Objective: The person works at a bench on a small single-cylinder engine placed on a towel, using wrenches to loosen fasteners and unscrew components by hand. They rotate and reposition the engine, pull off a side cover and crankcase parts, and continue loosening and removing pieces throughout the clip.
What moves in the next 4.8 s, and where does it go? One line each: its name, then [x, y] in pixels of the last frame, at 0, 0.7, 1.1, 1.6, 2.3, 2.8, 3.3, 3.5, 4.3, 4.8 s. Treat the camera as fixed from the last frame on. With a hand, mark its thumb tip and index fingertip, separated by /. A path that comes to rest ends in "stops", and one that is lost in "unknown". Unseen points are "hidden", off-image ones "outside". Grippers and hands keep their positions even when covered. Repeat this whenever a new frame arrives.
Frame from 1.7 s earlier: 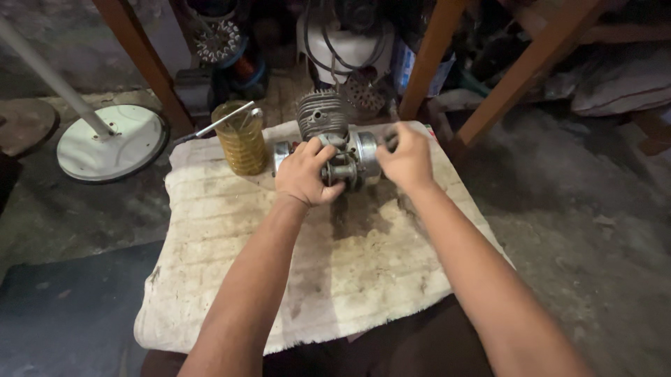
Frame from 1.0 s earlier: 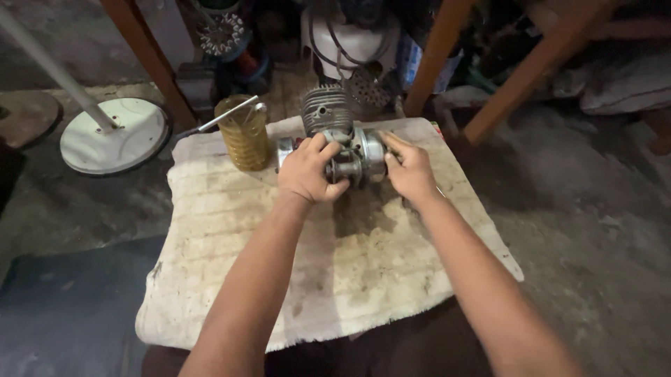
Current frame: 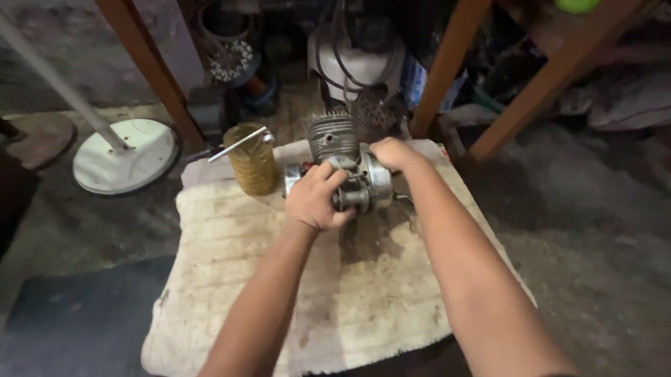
left hand: [350, 213]/[347, 177] [348, 211]/[345, 176] [348, 214]/[346, 180] [345, 209]/[342, 175] [346, 208]/[342, 173] [344, 201]/[336, 164] [347, 210]/[340, 159] [337, 216]/[347, 158] [315, 193]/[315, 142] [319, 198]/[316, 142]
right hand: [365, 145]/[371, 160] [364, 144]/[366, 154] [383, 187]/[379, 165] [364, 139]/[365, 145] [366, 143]/[368, 152] [391, 189]/[391, 173] [366, 180]/[360, 154] [371, 190]/[364, 163] [381, 138]/[381, 120] [349, 157]/[338, 133]

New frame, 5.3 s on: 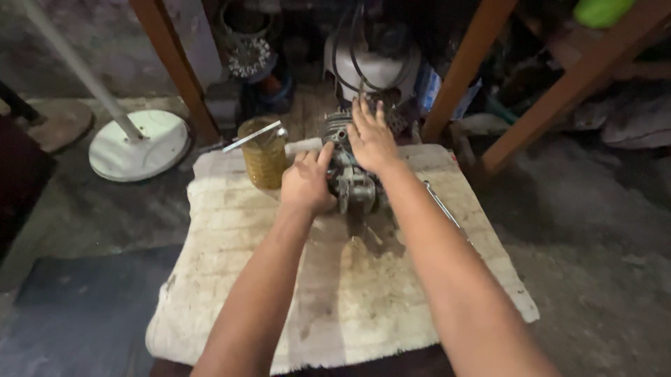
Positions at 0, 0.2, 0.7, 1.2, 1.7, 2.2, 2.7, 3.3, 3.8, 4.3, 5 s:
small dark piece of sandpaper: hidden hidden hidden hidden hidden hidden hidden hidden hidden [390, 166] [355, 154]
left hand: [329, 195]/[328, 141] [331, 199]/[330, 142] [334, 202]/[330, 144] [336, 204]/[332, 146] [336, 205]/[334, 146] [336, 209]/[334, 147] [336, 210]/[334, 149] [337, 208]/[333, 147] [335, 207]/[332, 145] [337, 203]/[333, 143] [338, 201]/[331, 148]
right hand: [348, 123]/[355, 94] [356, 150]/[351, 123] [353, 142]/[347, 117] [364, 124]/[375, 117] [368, 129]/[373, 116] [369, 128]/[373, 118] [368, 126]/[371, 118] [361, 123]/[361, 113] [371, 138]/[363, 140] [383, 176]/[375, 160] [354, 164]/[349, 155]

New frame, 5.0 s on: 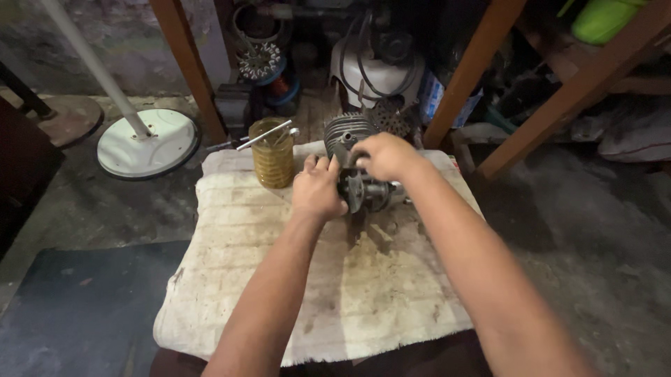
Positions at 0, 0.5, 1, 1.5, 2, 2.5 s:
small dark piece of sandpaper: [359, 157] [379, 168] [396, 182] [395, 186] [389, 190] hidden
left hand: [340, 203]/[335, 151] [341, 202]/[336, 145] [357, 195]/[361, 172] [357, 178]/[353, 177] [357, 186]/[354, 178] [356, 179]/[357, 178]
right hand: [357, 167]/[353, 158] [400, 158]/[390, 160] [389, 191]/[383, 173] [394, 177]/[388, 178] [385, 159]/[390, 188] [389, 162]/[389, 187]

